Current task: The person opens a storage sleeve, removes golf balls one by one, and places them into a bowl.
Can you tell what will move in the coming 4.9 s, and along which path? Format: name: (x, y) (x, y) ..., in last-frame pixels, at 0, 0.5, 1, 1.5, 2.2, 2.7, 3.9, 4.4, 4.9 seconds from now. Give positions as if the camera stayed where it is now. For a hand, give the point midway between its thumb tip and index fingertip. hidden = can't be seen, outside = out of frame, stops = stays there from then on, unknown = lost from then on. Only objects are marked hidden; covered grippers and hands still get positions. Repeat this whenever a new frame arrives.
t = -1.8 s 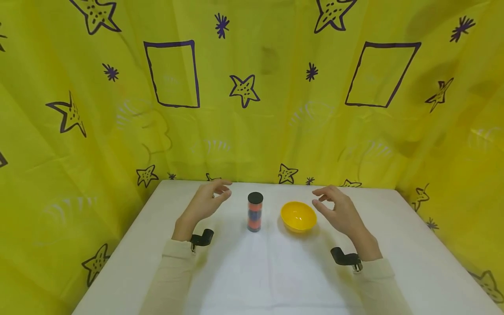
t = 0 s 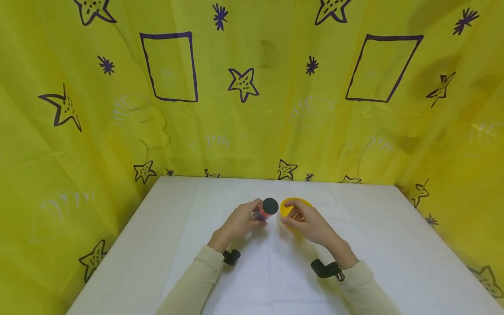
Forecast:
clear plastic sleeve: (264, 212) (270, 219) (268, 214) (267, 214) (264, 217) (258, 220) (253, 207) stops
black round lid: (270, 206) (285, 217) (287, 212) (285, 212) (283, 215) (280, 217) (272, 240) (275, 244) (274, 243)
orange golf ball: (265, 212) (276, 218) (278, 213) (276, 213) (273, 217) (267, 219) (262, 206) stops
blue golf ball: (260, 216) (267, 220) (265, 214) (263, 214) (260, 217) (254, 221) (248, 208) stops
orange golf ball: hidden hidden hidden (253, 215) (251, 216) (244, 218) (239, 209) stops
left hand: (270, 218) (277, 222) (275, 219) (272, 219) (269, 222) (263, 225) (257, 212) stops
right hand: (286, 214) (286, 221) (290, 214) (288, 213) (285, 217) (283, 221) (276, 242) (280, 246) (280, 246)

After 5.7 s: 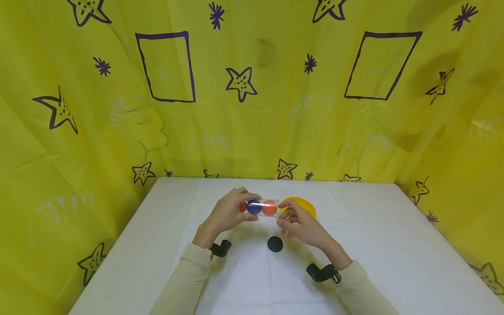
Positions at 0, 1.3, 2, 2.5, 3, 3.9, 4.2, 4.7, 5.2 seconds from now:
orange golf ball: (269, 208) (279, 210) (281, 210) (287, 211) (291, 207) (302, 202) (308, 200) (310, 202) (307, 206)
blue golf ball: (254, 207) (263, 207) (264, 207) (268, 207) (269, 205) (265, 205) stops
orange golf ball: (243, 207) (248, 205) (249, 205) (252, 204) (250, 203) (243, 204) stops
right hand: (281, 216) (284, 213) (285, 213) (286, 214) (290, 211) (302, 204) (308, 202) (311, 203) (309, 208)

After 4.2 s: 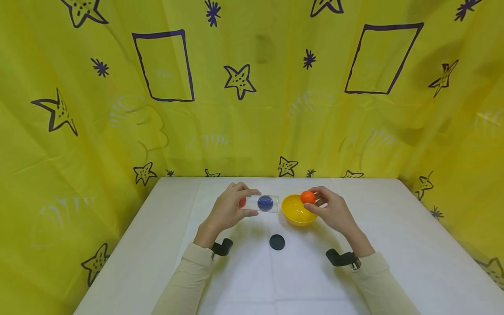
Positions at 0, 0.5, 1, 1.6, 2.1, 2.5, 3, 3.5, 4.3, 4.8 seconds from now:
orange golf ball: (308, 198) (310, 200) (307, 204) (305, 208) (295, 215) stops
blue golf ball: (265, 203) (265, 203) (265, 203) (265, 204) (265, 204) (265, 204) (266, 204) (272, 206) (283, 207) (286, 208)
orange golf ball: (243, 202) (242, 202) (242, 203) (242, 202) (242, 202) (243, 202) (244, 203) (251, 204) (267, 204) (270, 204)
right hand: (309, 200) (312, 201) (311, 205) (309, 208) (312, 207) (313, 205) (300, 206) (285, 211) stops

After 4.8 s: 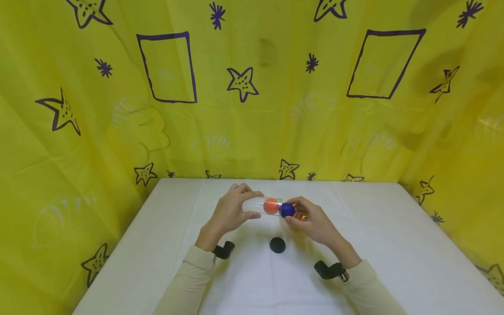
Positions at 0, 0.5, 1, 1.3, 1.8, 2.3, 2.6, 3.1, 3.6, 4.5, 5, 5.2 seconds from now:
blue golf ball: (287, 210) (291, 206) (301, 200) (304, 198) (309, 198) (312, 199) (312, 201) (311, 204) (308, 208) (304, 213) stops
right hand: (290, 213) (294, 210) (303, 202) (308, 200) (313, 199) (315, 201) (316, 202) (315, 205) (313, 208) (313, 210) (319, 203) (317, 201)

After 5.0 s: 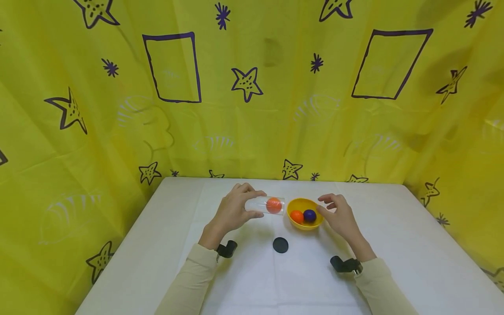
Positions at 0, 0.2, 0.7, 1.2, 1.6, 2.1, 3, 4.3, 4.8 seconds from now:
orange golf ball: (274, 206) (274, 206) (276, 206) (277, 208) (288, 209) (292, 208) (302, 203) (313, 203) (313, 205)
right hand: (322, 204) (320, 201) (299, 208) (290, 213) (290, 213) (293, 212) (303, 205) (316, 204) (316, 206)

